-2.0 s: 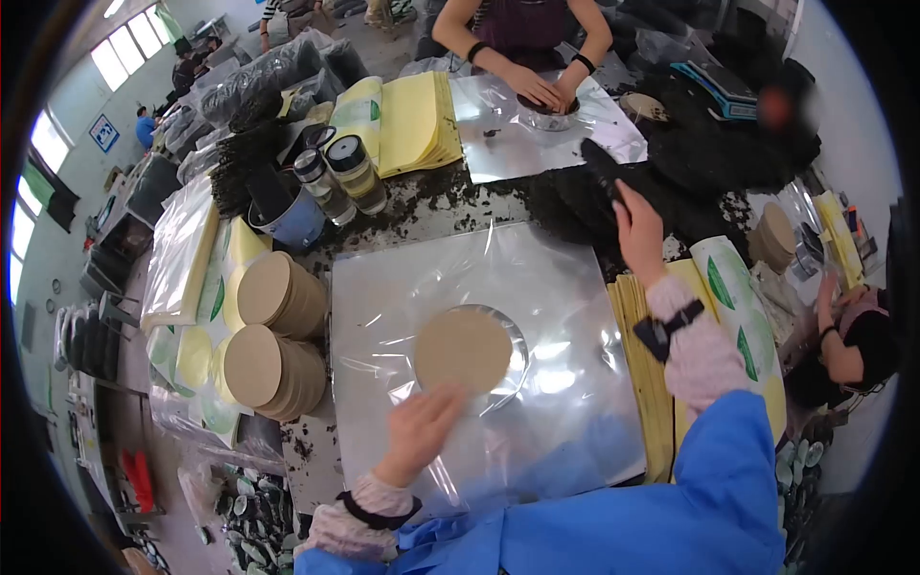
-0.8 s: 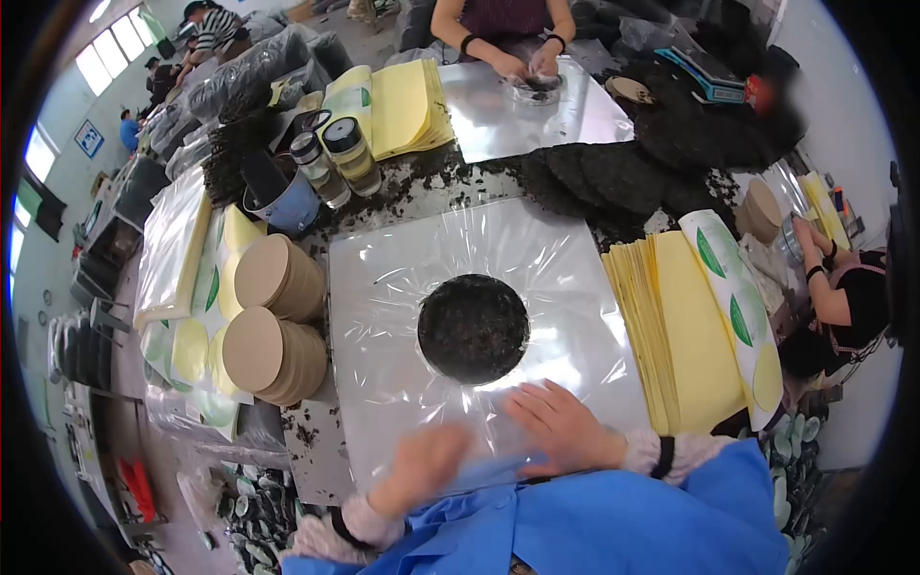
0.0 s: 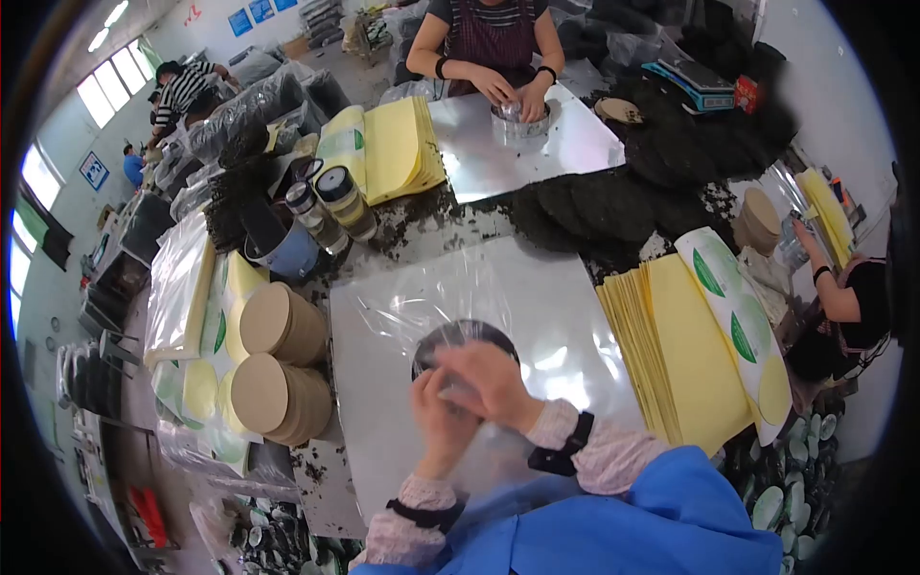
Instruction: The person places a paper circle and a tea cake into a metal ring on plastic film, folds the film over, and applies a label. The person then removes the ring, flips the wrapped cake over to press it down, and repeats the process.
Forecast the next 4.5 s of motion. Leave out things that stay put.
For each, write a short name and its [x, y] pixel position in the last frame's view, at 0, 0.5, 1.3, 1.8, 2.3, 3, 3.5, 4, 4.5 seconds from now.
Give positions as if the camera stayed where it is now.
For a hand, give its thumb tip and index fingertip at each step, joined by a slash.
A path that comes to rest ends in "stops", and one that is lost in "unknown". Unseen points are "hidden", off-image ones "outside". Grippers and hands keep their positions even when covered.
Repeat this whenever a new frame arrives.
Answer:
metal ring: [466, 368] [466, 368] [466, 368] [466, 368] [466, 368] [466, 368] [456, 408] [508, 428] [497, 448]
dark round tea cake: [466, 365] [466, 365] [466, 365] [466, 365] [466, 365] [466, 365] [472, 412] [220, 429] hidden
clear plastic film: [457, 331] [480, 330] [478, 379] [482, 380] [479, 376] [472, 378] [471, 413] [221, 432] hidden
round green label: [752, 332] [752, 332] [752, 332] [751, 326] [747, 323] [467, 380] [473, 410] [221, 433] hidden
left hand: [473, 393]/[441, 365] [493, 374]/[476, 347] [497, 396]/[478, 350] [497, 396]/[480, 351] [497, 395]/[468, 348] [444, 387]/[433, 354] [497, 417]/[480, 382] [289, 479]/[286, 465] [400, 517]/[394, 509]
right hand: [447, 389]/[446, 353] [521, 280]/[526, 271] [719, 353]/[727, 342] [739, 339]/[747, 341] [738, 348]/[747, 330] [455, 388]/[440, 352] [482, 374]/[471, 351] [542, 388]/[536, 375] [538, 493]/[545, 472]

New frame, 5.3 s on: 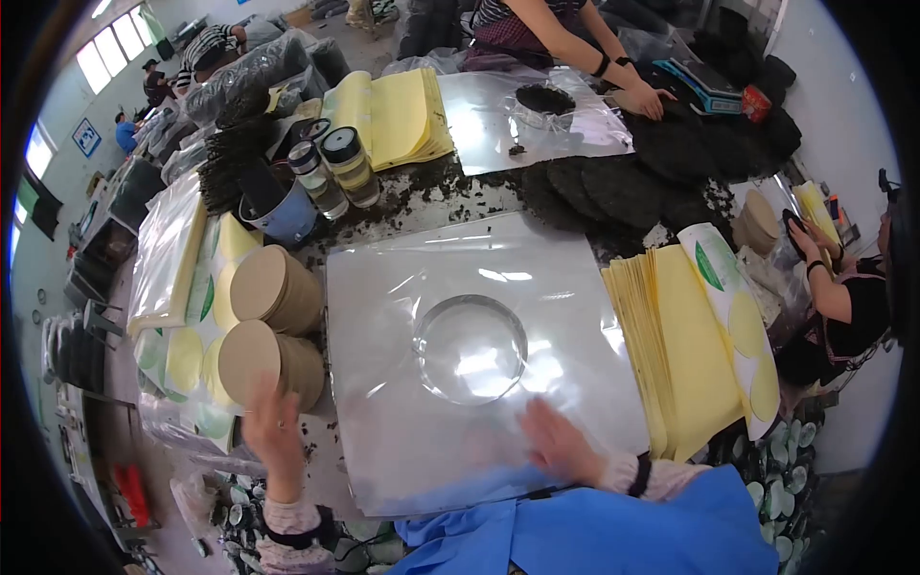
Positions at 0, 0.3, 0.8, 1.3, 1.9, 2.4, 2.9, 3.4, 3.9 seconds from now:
brown paper circle: [249, 364] [253, 362] [470, 345] hidden hidden hidden hidden hidden hidden
dark round tea cake: [621, 191] [621, 191] [635, 163] [467, 346] [469, 346] [474, 359] stops
clear plastic film: [477, 359] [477, 359] [477, 359] [477, 359] [477, 359] [477, 359] [459, 317] [486, 351] [478, 358]
left hand: [293, 403]/[287, 386] [271, 394]/[263, 382] [461, 398]/[468, 389] [306, 393]/[298, 375] [462, 370]/[456, 333] [485, 526]/[491, 506] [490, 371]/[472, 363] [507, 368]/[494, 330] [490, 403]/[491, 347]
right hand: [530, 456]/[524, 429] [614, 316]/[615, 281] [656, 204]/[657, 183] [506, 409]/[483, 376] [478, 373]/[474, 336] [568, 517]/[554, 512] [514, 323]/[551, 267] [522, 329]/[522, 307] [487, 389]/[470, 375]

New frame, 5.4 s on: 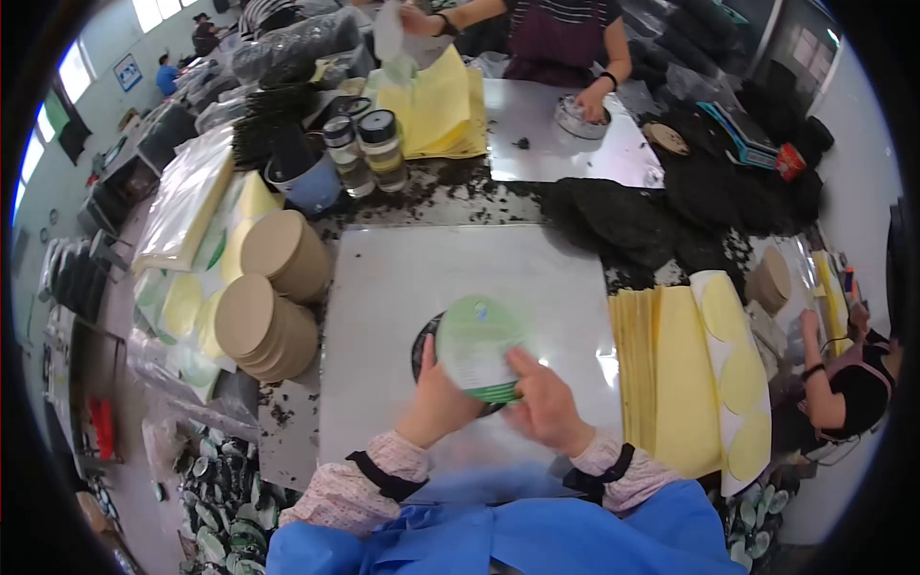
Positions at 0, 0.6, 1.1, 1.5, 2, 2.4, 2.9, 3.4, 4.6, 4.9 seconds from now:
metal ring: [463, 364] [463, 364] [464, 384] [479, 408] [462, 423] [390, 514] [469, 361] stops
dark round tea cake: [460, 364] [460, 364] [467, 371] [298, 335] hidden hidden hidden hidden hidden hidden
dark round tea cake: hidden hidden hidden hidden hidden [621, 220] [621, 220] [614, 211] [471, 351] [466, 366]
clear plastic film: [460, 364] [460, 360] [467, 371] [300, 333] hidden hidden hidden hidden hidden hidden
clear plastic film: hidden hidden hidden hidden [447, 358] [456, 368] [471, 361] stops
round green label: [483, 348] [454, 357] [451, 375] [275, 354] hidden hidden hidden hidden hidden hidden
left hand: [498, 387]/[494, 344] [465, 377]/[465, 338] [501, 413]/[500, 371] [262, 375]/[259, 360] [357, 482]/[351, 476] [353, 475]/[349, 470] [324, 409]/[323, 401] [264, 349]/[263, 341] [452, 377]/[457, 332] [443, 512]/[459, 499]
right hand: [510, 401]/[517, 384] [442, 391]/[438, 340] [514, 346]/[519, 328] [531, 362]/[527, 351] [506, 441]/[514, 423] [468, 524]/[454, 471] [488, 445]/[500, 405] [600, 241]/[614, 203] [482, 353]/[484, 327] [513, 484]/[515, 452]

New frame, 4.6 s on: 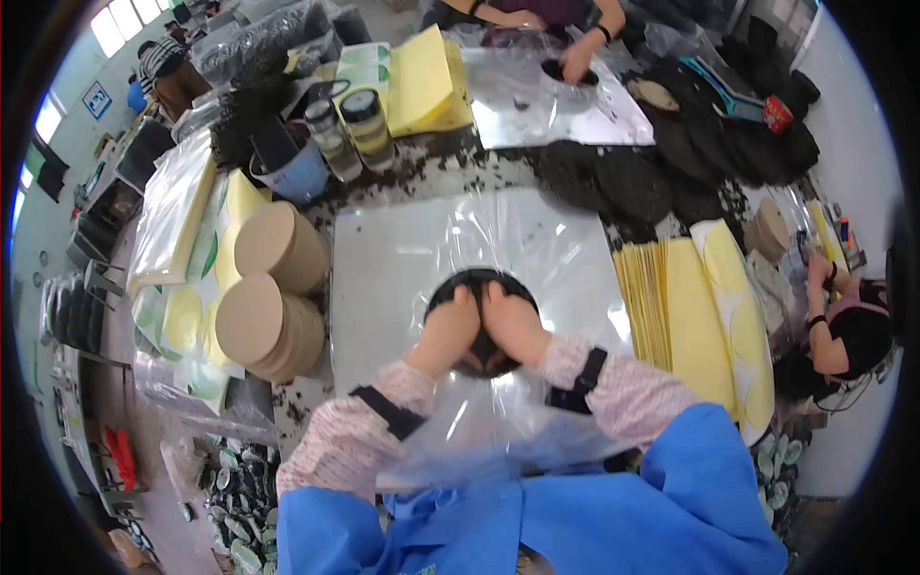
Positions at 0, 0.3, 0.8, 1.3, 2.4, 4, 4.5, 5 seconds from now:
metal ring: [482, 322] [482, 322] [482, 322] [482, 322] [482, 322] [482, 322] [482, 322] [485, 352]
dark round tea cake: [482, 322] [484, 338] [484, 338] [484, 338] [484, 338] [484, 338] [484, 338] [483, 351]
clear plastic film: [482, 328] [482, 328] [481, 311] [468, 293] [488, 344] [486, 342] [491, 344] [483, 351]
round green label: hidden hidden hidden hidden hidden [545, 328] [488, 337] [483, 350]
white label backing sheet: [739, 323] [739, 323] [739, 323] [739, 323] [741, 290] hidden hidden hidden
left hand: [465, 351]/[465, 304] [475, 491]/[491, 476] [491, 353]/[473, 334] [453, 333]/[431, 303] [518, 382]/[499, 323] [513, 371]/[514, 329] [475, 361]/[445, 310] [516, 368]/[494, 318]
right hand: [492, 323]/[492, 297] [541, 453]/[540, 420] [542, 380]/[567, 329] [464, 345]/[458, 323] [738, 274]/[747, 284] [593, 366]/[591, 319] [486, 347]/[486, 292] [503, 316]/[497, 290]

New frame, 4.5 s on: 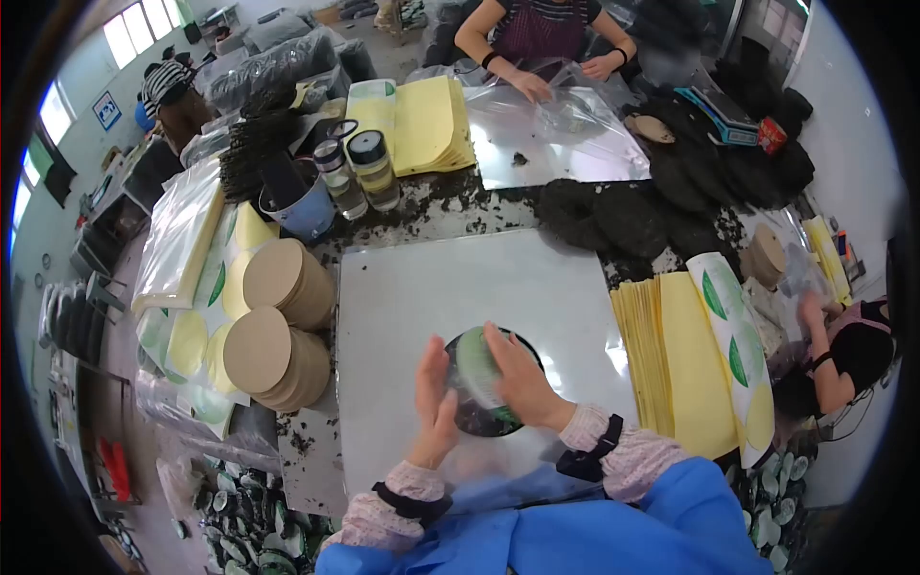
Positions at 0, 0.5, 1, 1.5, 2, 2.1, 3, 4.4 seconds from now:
metal ring: [492, 381] [487, 389] [507, 426] [510, 420] [491, 364] stops
brown paper circle: [257, 349] [257, 349] [257, 349] [257, 349] [257, 349] [257, 349] [484, 349] hidden
dark round tea cake: [492, 381] [484, 387] [394, 362] hidden hidden hidden hidden hidden
dark round tea cake: hidden hidden hidden [634, 222] [634, 222] [634, 222] [612, 205] [492, 373]
clear plastic film: [492, 381] [484, 387] [394, 363] hidden hidden hidden hidden hidden
round green label: [489, 374] [484, 386] [394, 363] hidden hidden hidden hidden hidden
left hand: [476, 397]/[448, 348] [516, 403]/[494, 356] [338, 403]/[337, 394] [380, 490]/[378, 483] [394, 484]/[403, 473] [359, 445]/[363, 432] [474, 403]/[486, 390] [480, 532]/[496, 518]
right hand: [487, 384]/[487, 331] [503, 355]/[497, 330] [551, 386]/[543, 371] [531, 465]/[540, 442] [501, 420]/[508, 388] [510, 432]/[520, 396] [641, 272]/[633, 244] [548, 550]/[533, 543]

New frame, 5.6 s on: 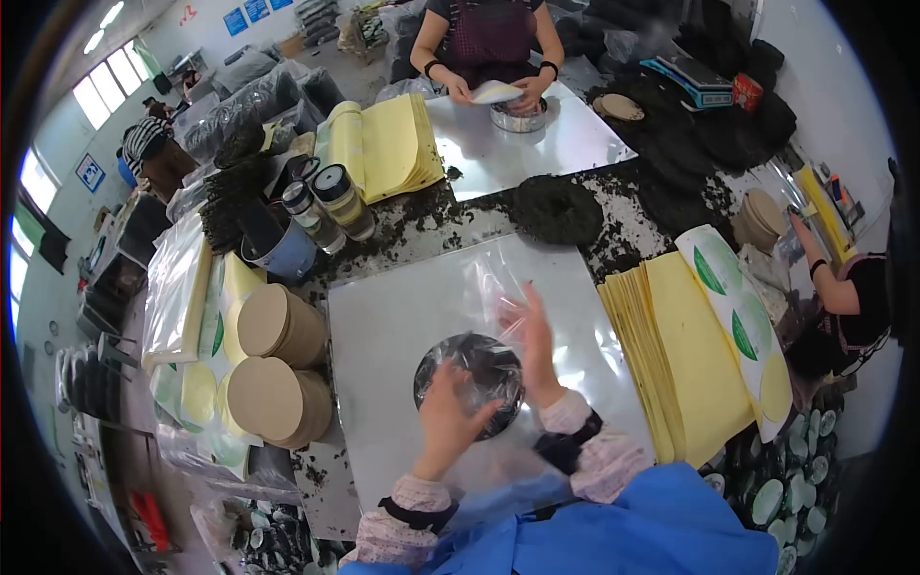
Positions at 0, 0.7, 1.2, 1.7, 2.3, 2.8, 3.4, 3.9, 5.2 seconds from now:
metal ring: [469, 387] [469, 387] [469, 387] [469, 387] [469, 387] [469, 387] [499, 447] [510, 428] [463, 389]
brown paper circle: [264, 398] [264, 398] [264, 398] [264, 398] [264, 398] [264, 398] [264, 398] [264, 398] [382, 383]
dark round tea cake: [469, 387] [469, 387] [469, 387] [469, 387] [469, 387] [469, 387] [458, 403] hidden hidden
clear plastic film: [479, 345] [483, 384] [485, 392] [487, 391] [479, 395] [483, 395] [457, 402] hidden hidden
round green label: [753, 329] [753, 329] [754, 322] [833, 331] [479, 394] [484, 393] [458, 405] hidden hidden
left hand: [496, 401]/[467, 372] [472, 403]/[466, 377] [508, 413]/[491, 372] [508, 413]/[488, 365] [508, 420]/[504, 389] [472, 402]/[451, 369] [409, 423]/[408, 418] [393, 516]/[386, 507] [399, 439]/[398, 425]
right hand: [521, 317]/[511, 301] [485, 399]/[487, 376] [727, 345]/[732, 334] [841, 333]/[841, 330] [507, 357]/[483, 330] [464, 418]/[452, 390] [528, 393]/[519, 380] [555, 448]/[550, 422] [553, 235]/[544, 209]

